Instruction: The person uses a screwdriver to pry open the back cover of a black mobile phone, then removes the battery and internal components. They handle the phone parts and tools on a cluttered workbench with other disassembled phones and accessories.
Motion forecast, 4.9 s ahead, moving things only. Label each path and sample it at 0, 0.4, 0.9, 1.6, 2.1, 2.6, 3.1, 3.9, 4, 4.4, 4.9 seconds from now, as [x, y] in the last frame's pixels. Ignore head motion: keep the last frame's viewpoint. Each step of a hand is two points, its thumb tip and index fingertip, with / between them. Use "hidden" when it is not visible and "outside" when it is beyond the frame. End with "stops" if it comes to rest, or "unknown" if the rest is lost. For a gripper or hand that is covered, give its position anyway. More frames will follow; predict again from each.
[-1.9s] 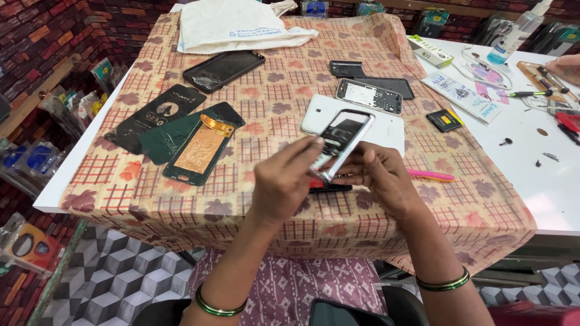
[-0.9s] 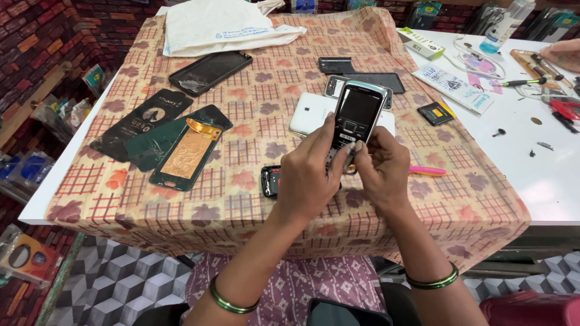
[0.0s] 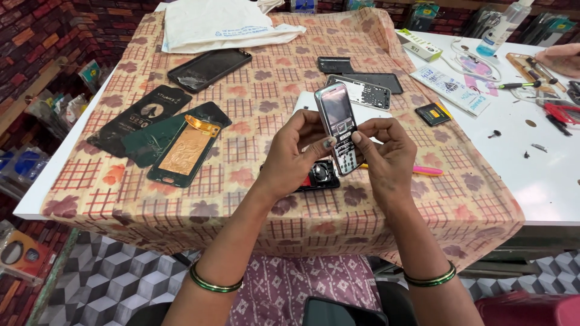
silver phone front cover: [339, 127] [325, 123] [322, 114] [331, 108] [332, 143] hidden hidden hidden hidden hidden hidden
phone circuit board with screen: [340, 129] [327, 125] [324, 121] [315, 127] [281, 109] [317, 134] [316, 136] [307, 133] stops
black phone keypad: [345, 147] [333, 136] [330, 130] [319, 123] [281, 103] [321, 130] [322, 146] [314, 150] [316, 151] [314, 152] [318, 148]
left hand: [334, 141]/[330, 124] [321, 131]/[314, 123] [311, 127]/[311, 106] [304, 127]/[303, 105] [269, 114]/[266, 93] [305, 130]/[314, 111] [303, 132]/[311, 112] [295, 128]/[306, 105] [296, 129]/[306, 106] [298, 130]/[310, 111] [297, 128]/[307, 107]
right hand: [355, 134]/[360, 127] [332, 159]/[341, 127] [322, 166]/[342, 116] [365, 129]/[361, 112] [324, 156]/[334, 135] [346, 140]/[340, 114] [326, 161]/[324, 128] [326, 159]/[314, 141] [327, 159]/[313, 141] [322, 164]/[313, 142] [317, 171]/[320, 137]

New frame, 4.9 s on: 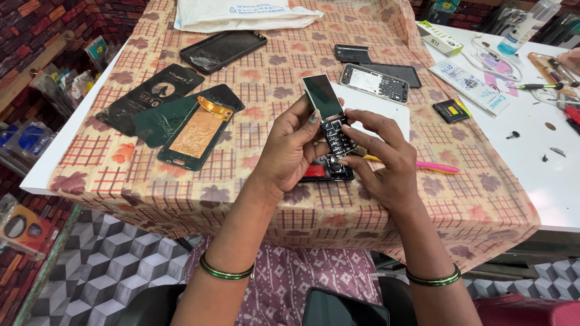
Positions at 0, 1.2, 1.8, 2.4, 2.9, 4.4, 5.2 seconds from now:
phone circuit board with screen: [331, 119] [353, 147] [337, 124] stops
black phone keypad: [339, 137] [350, 171] [342, 148] [341, 145] [341, 145] [336, 151] [336, 148]
left hand: [318, 114]/[329, 93] [343, 137]/[363, 135] [323, 113]/[345, 107] [327, 116]/[343, 99] [327, 116]/[345, 105] [322, 117]/[343, 111] [319, 114]/[342, 109]
right hand: [337, 160]/[343, 125] [329, 201]/[366, 100] [333, 174]/[343, 147] [336, 165]/[346, 141] [332, 173]/[347, 144] [330, 175]/[337, 147] [331, 168]/[336, 143]

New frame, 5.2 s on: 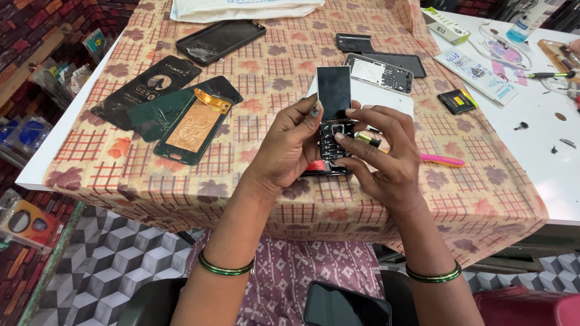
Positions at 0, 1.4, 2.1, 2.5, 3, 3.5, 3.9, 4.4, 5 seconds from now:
phone circuit board with screen: [335, 116] [320, 91] [323, 97] [324, 104] [318, 101] [321, 103] [322, 104] [313, 97] [319, 102]
black phone keypad: [336, 141] [333, 113] [343, 111] [349, 111] [344, 106] [347, 110] [349, 112] [339, 100] [345, 106]
left hand: [318, 107]/[342, 101] [316, 98]/[319, 76] [320, 104]/[319, 95] [326, 111]/[324, 101] [324, 109]/[319, 102] [326, 111]/[321, 102] [331, 115]/[328, 105] [319, 105]/[314, 98] [325, 110]/[322, 102]
right hand: [331, 162]/[335, 136] [342, 123]/[339, 118] [352, 122]/[357, 104] [357, 119]/[370, 96] [347, 129]/[369, 90] [341, 133]/[362, 93] [342, 134]/[361, 90] [362, 121]/[358, 106] [353, 124]/[363, 113]

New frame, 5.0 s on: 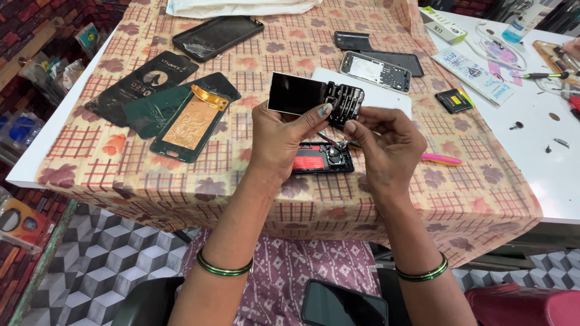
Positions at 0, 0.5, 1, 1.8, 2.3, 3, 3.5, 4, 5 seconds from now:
left hand: [324, 108]/[320, 100] [311, 95]/[324, 99] [317, 97]/[322, 99] [324, 104]/[323, 99] [321, 104]/[319, 95] [327, 109]/[326, 98] [329, 110]/[326, 98] stops
right hand: [352, 122]/[361, 111] [356, 119]/[370, 93] [348, 123]/[364, 83] [350, 121]/[365, 84] [344, 128]/[362, 86] [340, 126]/[356, 84] [343, 126]/[365, 80] [342, 126]/[353, 90] [340, 127]/[348, 91]

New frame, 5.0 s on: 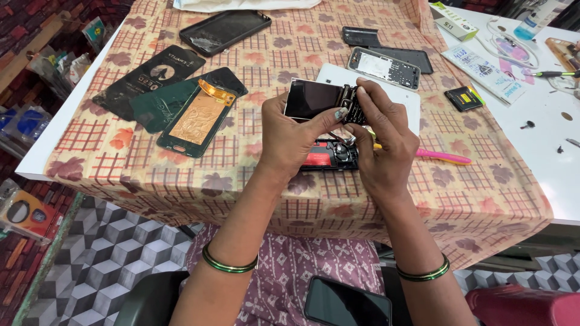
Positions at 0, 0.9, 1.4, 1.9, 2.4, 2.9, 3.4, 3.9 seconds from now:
silver phone front cover: [339, 130] [339, 130] [339, 130] [339, 130] [336, 122] [354, 63] [309, 107] [288, 98]
phone circuit board with screen: [328, 102] [281, 97] [288, 101] [283, 100] [280, 100] [282, 102] [282, 103] [285, 107]
black phone keypad: [353, 105] [307, 100] [313, 105] [309, 104] [306, 103] [307, 106] [318, 112] [315, 115]
left hand: [338, 110]/[335, 98] [288, 102]/[282, 93] [293, 108]/[289, 101] [290, 107]/[284, 99] [287, 105]/[281, 98] [288, 106]/[282, 102] [299, 118]/[290, 103] [293, 113]/[284, 100]
right hand: [349, 124]/[359, 87] [318, 119]/[331, 69] [314, 126]/[322, 84] [350, 87]/[346, 76] [343, 111]/[358, 112] [377, 72]/[382, 83] [341, 98]/[340, 98] [330, 106]/[333, 99]

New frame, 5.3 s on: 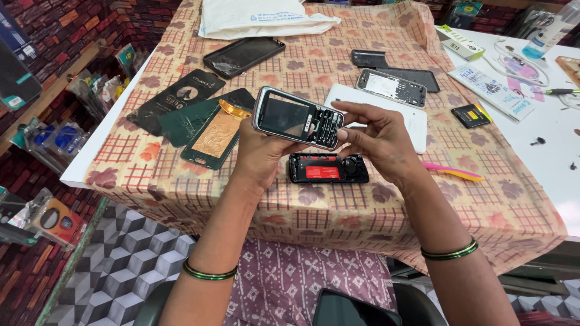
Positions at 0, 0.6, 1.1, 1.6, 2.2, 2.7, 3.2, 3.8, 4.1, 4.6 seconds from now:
silver phone front cover: [297, 119] [311, 131] [314, 130] [309, 137] [315, 118] [307, 125] [304, 124] stops
phone circuit board with screen: [297, 121] [310, 131] [310, 128] [299, 121] [300, 121] [307, 127] [304, 126] [304, 124] stops
black phone keypad: [324, 128] [337, 138] [338, 136] [329, 126] [332, 128] [337, 136] [333, 132] [333, 130] [331, 126] [328, 126]
left hand: [306, 128]/[301, 112] [320, 140]/[312, 125] [315, 135]/[309, 123] [307, 129]/[301, 118] [304, 128]/[300, 117] [316, 139]/[310, 118] [314, 137]/[306, 118] [312, 134]/[304, 120] [314, 133]/[303, 119] [311, 125]/[303, 117]
right hand: [339, 135]/[334, 108] [331, 149]/[324, 134] [329, 158]/[325, 115] [320, 176]/[315, 113] [328, 146]/[335, 97] [317, 154]/[349, 108] [320, 156]/[334, 108] [328, 146]/[327, 108] [333, 139]/[335, 98] [333, 142]/[339, 94]

